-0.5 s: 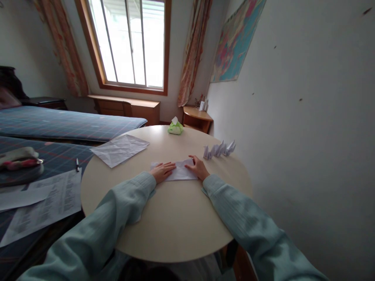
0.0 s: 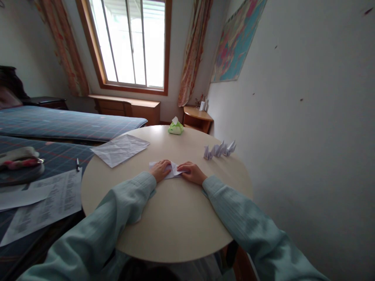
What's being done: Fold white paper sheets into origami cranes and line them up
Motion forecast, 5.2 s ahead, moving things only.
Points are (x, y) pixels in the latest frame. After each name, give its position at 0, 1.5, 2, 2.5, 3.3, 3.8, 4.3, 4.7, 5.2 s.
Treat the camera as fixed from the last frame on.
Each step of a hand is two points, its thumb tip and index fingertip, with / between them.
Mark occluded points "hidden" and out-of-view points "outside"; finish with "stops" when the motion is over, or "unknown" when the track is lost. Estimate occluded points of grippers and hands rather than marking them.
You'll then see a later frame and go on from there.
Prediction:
white origami paper sheet: (173, 169) (163, 146) (179, 170) (177, 170) stops
left hand: (170, 170)/(172, 164) (152, 152)/(153, 151) (165, 174)/(175, 176) (169, 171)/(174, 170) (169, 170)/(173, 166) (169, 170)/(173, 162) (175, 180)/(175, 165) (175, 178)/(175, 165) unknown
right hand: (182, 173)/(177, 172) (192, 156)/(193, 156) (186, 161)/(185, 160) (184, 165)/(182, 169) (187, 167)/(182, 165) (185, 171)/(180, 172) (183, 171)/(178, 170) stops

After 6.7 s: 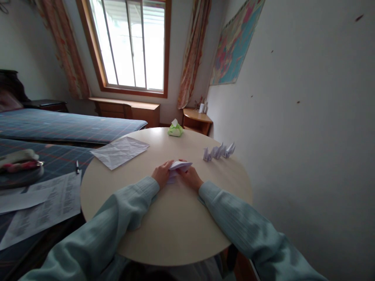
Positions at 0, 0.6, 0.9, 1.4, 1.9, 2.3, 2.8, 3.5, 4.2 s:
left hand: (167, 170)/(174, 161) (169, 169)/(177, 159) (169, 168)/(177, 160) (170, 166)/(172, 166) (171, 168)/(170, 168) (170, 167)/(170, 170) (168, 166)/(167, 170) (169, 165)/(170, 168) (169, 168)/(174, 162)
right hand: (177, 170)/(178, 161) (177, 168)/(176, 164) (180, 168)/(178, 165) (179, 169)/(179, 165) (178, 171)/(177, 168) (179, 171)/(177, 167) (179, 172)/(178, 168) (181, 167)/(180, 163) (187, 166)/(182, 163)

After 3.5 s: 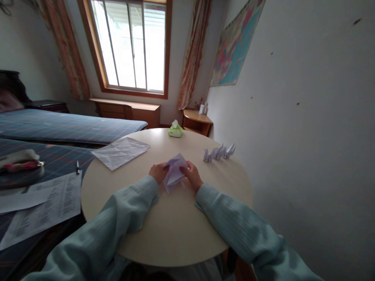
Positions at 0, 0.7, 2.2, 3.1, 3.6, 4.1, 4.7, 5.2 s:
white origami paper sheet: (175, 172) (177, 171) (174, 181) (172, 174) (179, 177) (178, 178) (172, 175) (173, 175)
left hand: (169, 166)/(170, 169) (169, 169)/(174, 163) (171, 166)/(173, 168) (171, 166)/(170, 168) (176, 182)/(180, 171) (177, 187)/(180, 171) (165, 170)/(169, 172) (169, 167)/(168, 170)
right hand: (181, 168)/(180, 164) (187, 167)/(182, 164) (184, 169)/(179, 172) (181, 168)/(181, 167) (185, 171)/(185, 164) (183, 174)/(178, 170) (178, 179)/(176, 174) (182, 171)/(183, 174)

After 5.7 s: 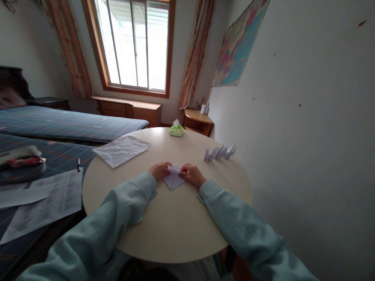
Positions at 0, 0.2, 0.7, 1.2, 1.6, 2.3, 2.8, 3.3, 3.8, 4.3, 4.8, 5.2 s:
white origami paper sheet: (173, 176) (173, 173) (177, 169) (178, 168) (178, 171) (179, 169) (172, 165) (172, 164) (175, 168) (175, 167) (177, 168) (177, 170)
left hand: (169, 172)/(172, 167) (167, 169)/(172, 161) (177, 181)/(181, 173) (177, 179)/(180, 171) (178, 180)/(180, 172) (178, 181)/(179, 171) (175, 174)/(174, 165) (174, 174)/(171, 157) (172, 173)/(174, 165) (173, 177)/(177, 170) (175, 178)/(180, 173) (173, 180)/(178, 169)
right hand: (180, 174)/(181, 174) (181, 172)/(184, 173) (183, 172)/(184, 172) (188, 165)/(190, 166) (185, 167)/(188, 169) (186, 166)/(188, 169) (185, 168)/(183, 167) (189, 170)/(177, 164) (185, 170)/(181, 170) (183, 169)/(181, 168) stops

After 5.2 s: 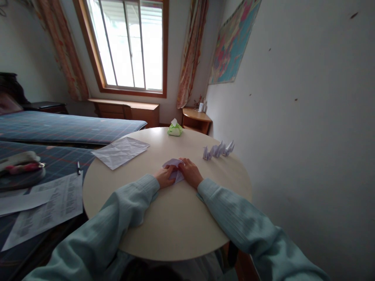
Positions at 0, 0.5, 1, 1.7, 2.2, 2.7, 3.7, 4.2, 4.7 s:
right hand: (180, 168)/(178, 166) (179, 168)/(177, 166) (178, 169)/(175, 165) (177, 169)/(175, 165) (177, 169)/(174, 166) (178, 168)/(181, 159) (174, 177)/(176, 162) (173, 180)/(175, 163) (174, 176)/(177, 160)

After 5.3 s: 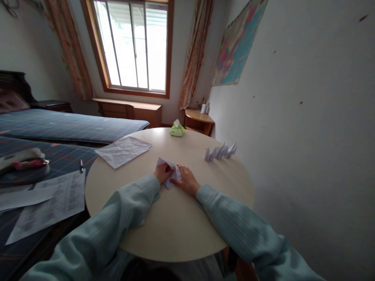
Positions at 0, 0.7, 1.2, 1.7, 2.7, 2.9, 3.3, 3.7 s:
right hand: (171, 179)/(176, 165) (171, 180)/(177, 164) (171, 181)/(177, 164) (171, 181)/(177, 164) (170, 182)/(175, 165) (170, 183)/(175, 166) (170, 183)/(174, 166) (179, 172)/(181, 170)

